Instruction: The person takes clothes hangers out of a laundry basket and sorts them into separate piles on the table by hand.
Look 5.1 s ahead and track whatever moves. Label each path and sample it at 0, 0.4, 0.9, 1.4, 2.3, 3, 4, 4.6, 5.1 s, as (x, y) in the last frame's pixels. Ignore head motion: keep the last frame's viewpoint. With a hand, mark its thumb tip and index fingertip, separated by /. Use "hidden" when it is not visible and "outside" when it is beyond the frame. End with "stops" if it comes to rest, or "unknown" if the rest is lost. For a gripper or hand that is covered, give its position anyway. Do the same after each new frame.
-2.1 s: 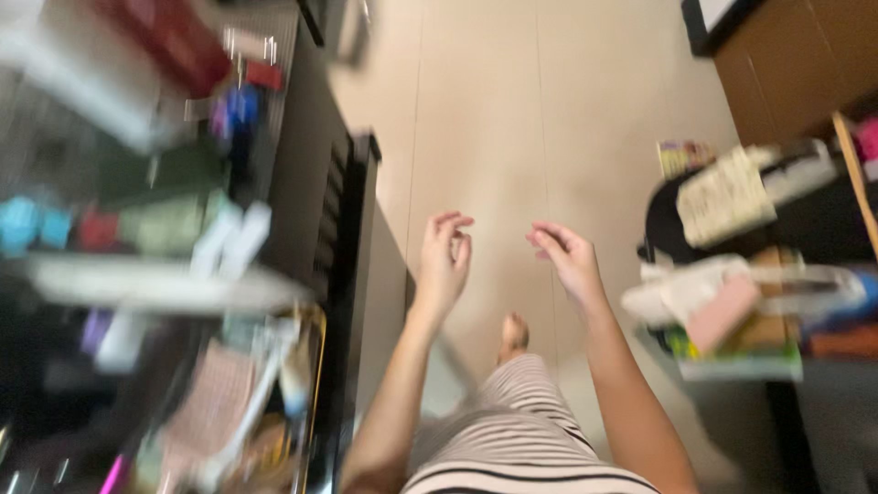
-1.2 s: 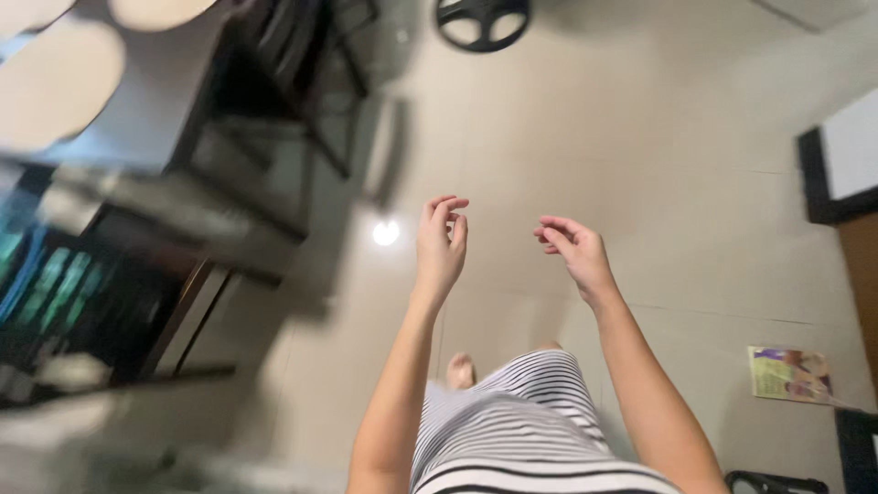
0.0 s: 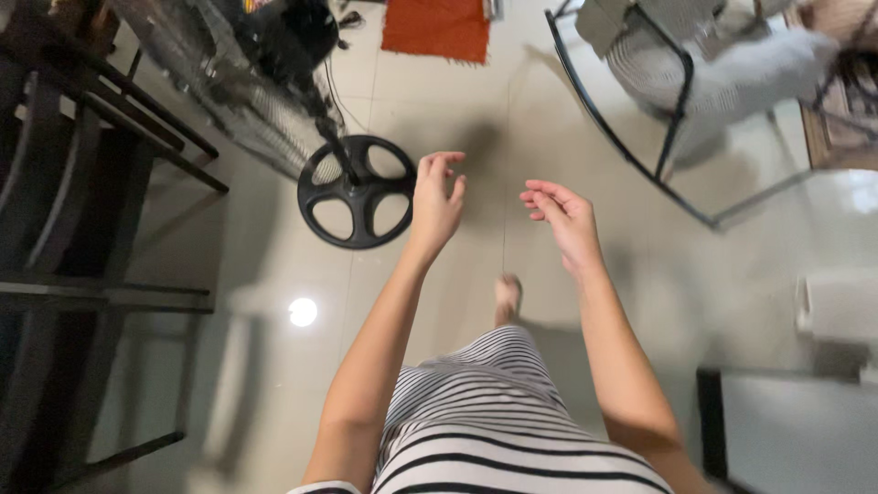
left hand: (461, 178)/(461, 158) (393, 50)/(373, 46) (321, 26)/(316, 50) (303, 27)/(305, 53) (316, 29)/(316, 67) (408, 319)/(397, 327) outside outside outside
right hand: (538, 194)/(529, 184) (463, 5)/(453, 4) outside outside outside (353, 277)/(338, 293) outside outside outside

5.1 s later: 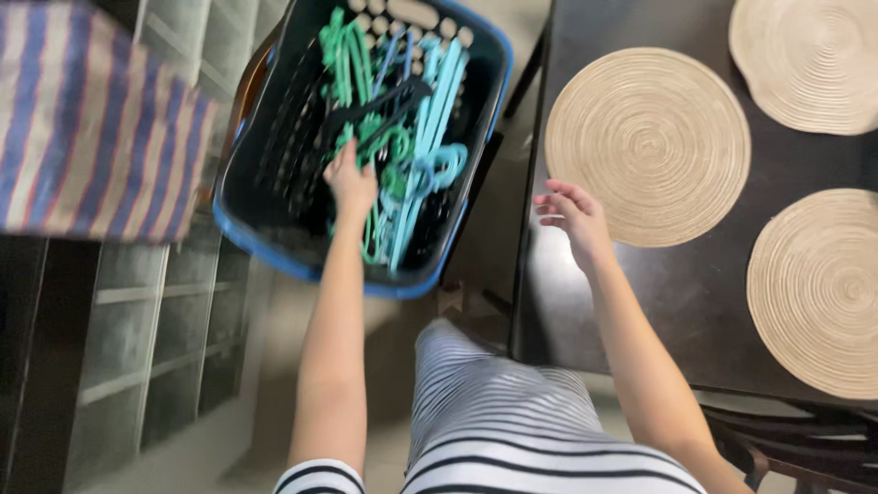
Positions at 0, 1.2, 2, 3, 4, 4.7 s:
dark gray plastic hanger: (373, 110) (609, 142) stops
bunch of green clip hangers: (357, 110) (357, 110) (339, 101) (207, 104) (280, 63) (188, 140)
blue hangers with green clips: (394, 117) (394, 117) (394, 117) (349, 169) (364, 84) (405, 105)
left hand: (368, 167)/(351, 140) (608, 173)/(622, 143) (359, 175)/(353, 164) (263, 201)/(241, 179) (307, 159)/(304, 148) (212, 197)/(233, 196)
right hand: (557, 197)/(549, 185) (602, 271)/(603, 235) (519, 215)/(510, 201) (420, 215)/(404, 179) (415, 188)/(423, 138) (452, 187)/(462, 139)

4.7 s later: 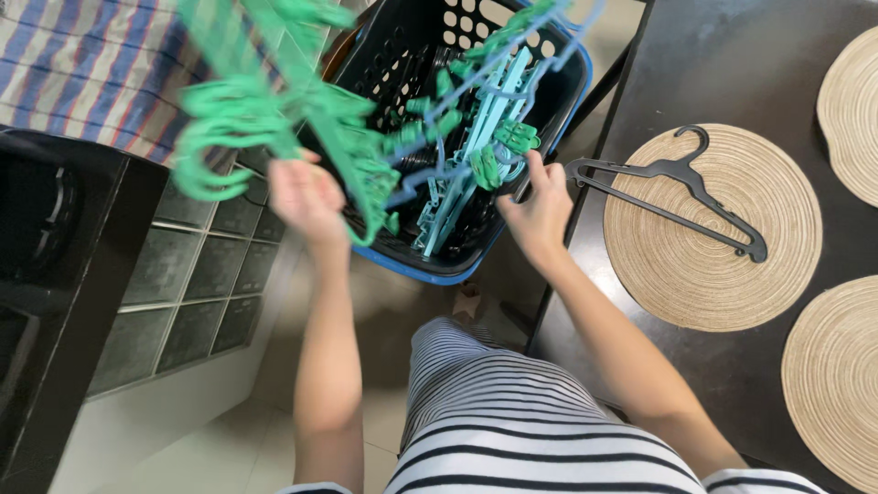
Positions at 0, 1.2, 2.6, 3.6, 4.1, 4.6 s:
bunch of green clip hangers: (281, 103) (806, 412) (795, 423) stops
blue hangers with green clips: (480, 110) (478, 152) (403, 95) (844, 433) (819, 412) (820, 411)
left hand: (295, 158)/(311, 161) (669, 287)/(690, 264) (391, 159)/(396, 159) (738, 375)/(777, 357) (692, 293)/(713, 277) (440, 203)/(409, 177)
right hand: (508, 195)/(529, 152) (805, 412)/(786, 408) (570, 246)/(575, 228) (820, 435)/(813, 433) (809, 382)/(855, 394) (595, 244)/(602, 226)

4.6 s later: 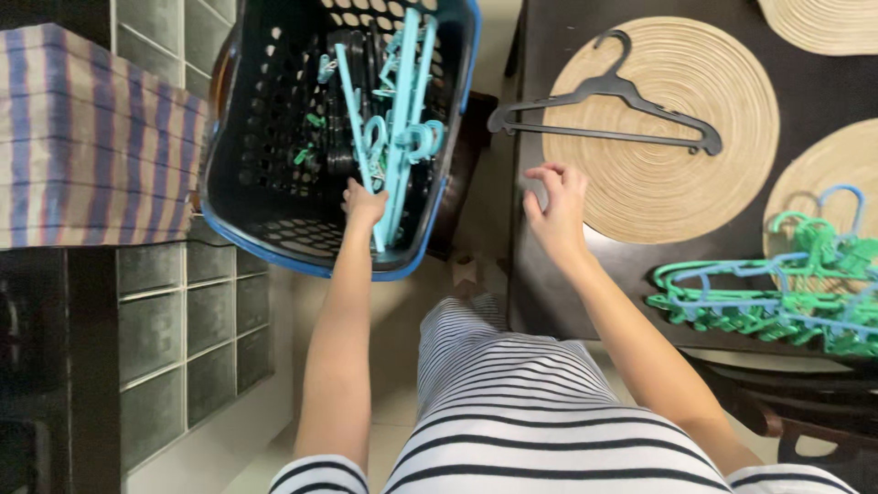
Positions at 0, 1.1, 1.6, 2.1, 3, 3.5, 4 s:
bunch of green clip hangers: (775, 299) (775, 299) (775, 299) (775, 299) (775, 299) (775, 299) (857, 320)
blue hangers with green clips: (803, 281) (803, 281) (803, 281) (803, 281) (803, 281) (803, 281) outside
bunch of light blue clip hangers: (391, 130) (403, 128) (325, 109) (473, 80) (829, 222) (850, 302) outside
left hand: (387, 193)/(349, 176) (409, 207)/(384, 154) (327, 194)/(311, 172) (420, 212)/(399, 168) (680, 277)/(722, 213) (750, 301)/(763, 260) (820, 327)/(834, 286)
right hand: (532, 194)/(533, 175) (508, 203)/(506, 188) (508, 190)/(505, 177) (427, 144)/(434, 132) (760, 230)/(867, 238) (790, 315)/(846, 334) outside

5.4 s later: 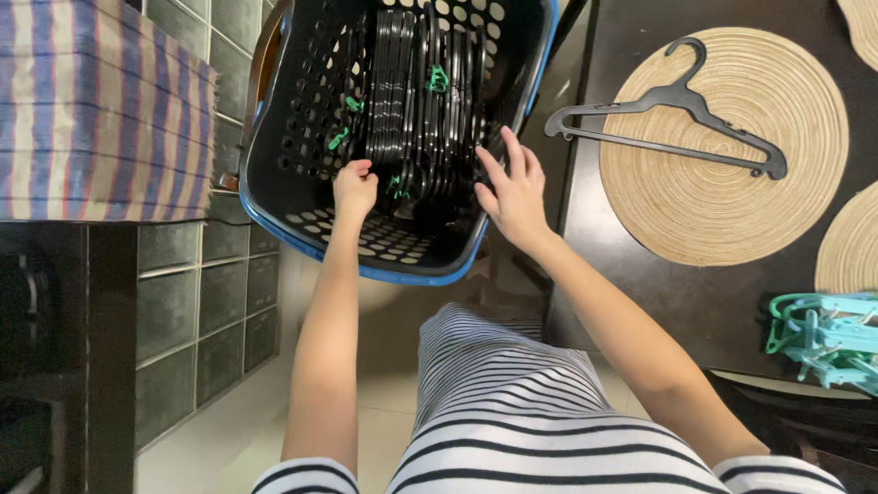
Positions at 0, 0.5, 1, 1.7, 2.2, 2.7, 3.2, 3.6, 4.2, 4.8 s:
dark gray plastic hanger: (669, 117) (669, 117) (669, 117) (669, 117) (669, 117) (669, 117) (669, 117) (669, 117) (669, 117) (718, 114)
bunch of black hangers: (453, 117) (453, 117) (455, 101) (438, 110) (414, 103) (756, 174) (688, 240) (680, 236) stops
black plastic hanger: hidden hidden hidden hidden hidden hidden hidden (717, 230) (678, 233) (712, 213)
left hand: (371, 174)/(366, 163) (391, 143)/(385, 136) (486, 173)/(467, 145) (412, 182)/(406, 166) (369, 184)/(364, 136) (665, 232)/(657, 82) (625, 235)/(629, 205) (637, 229)/(634, 198) (589, 241)/(587, 231) (622, 220)/(623, 202)
right hand: (478, 191)/(482, 154) (479, 188)/(480, 150) (481, 187)/(482, 146) (482, 190)/(484, 151) (447, 164)/(491, 88) (703, 208)/(697, 201) (654, 297)/(644, 298) (732, 309)/(724, 298) (788, 255)/(785, 246) (763, 183)/(779, 176)

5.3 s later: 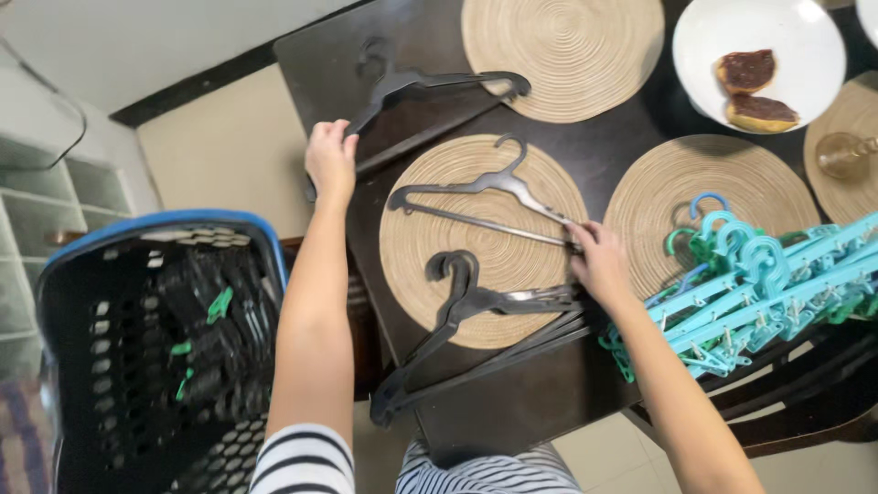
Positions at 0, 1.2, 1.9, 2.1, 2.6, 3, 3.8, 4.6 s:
dark gray plastic hanger: (494, 198) (544, 224) stops
bunch of black hangers: (483, 329) (483, 329) (477, 328) (481, 334) (481, 334) (474, 328) (474, 334) (466, 216)
black plastic hanger: (405, 103) (403, 142) (403, 142) (403, 142) hidden hidden hidden hidden
black plastic hanger: hidden (463, 241) (409, 146) (409, 146) hidden hidden hidden hidden
black plastic hanger: hidden hidden hidden (476, 302) (421, 141) (415, 140) hidden hidden
black plastic hanger: hidden hidden hidden hidden hidden (474, 325) (413, 152) (409, 148)
left hand: (353, 138)/(345, 127) (346, 314)/(350, 300) (372, 236)/(366, 231) (410, 358)/(393, 336) (328, 195)/(324, 181) (361, 220)/(360, 216) (333, 209)/(329, 195) (361, 271)/(358, 256)
right hand: (576, 260)/(570, 224) (539, 264)/(546, 237) (545, 306)/(538, 292) (552, 294)/(545, 281) (538, 256)/(538, 230) (538, 312)/(540, 291) (535, 274)/(534, 250) (526, 217)/(528, 199)

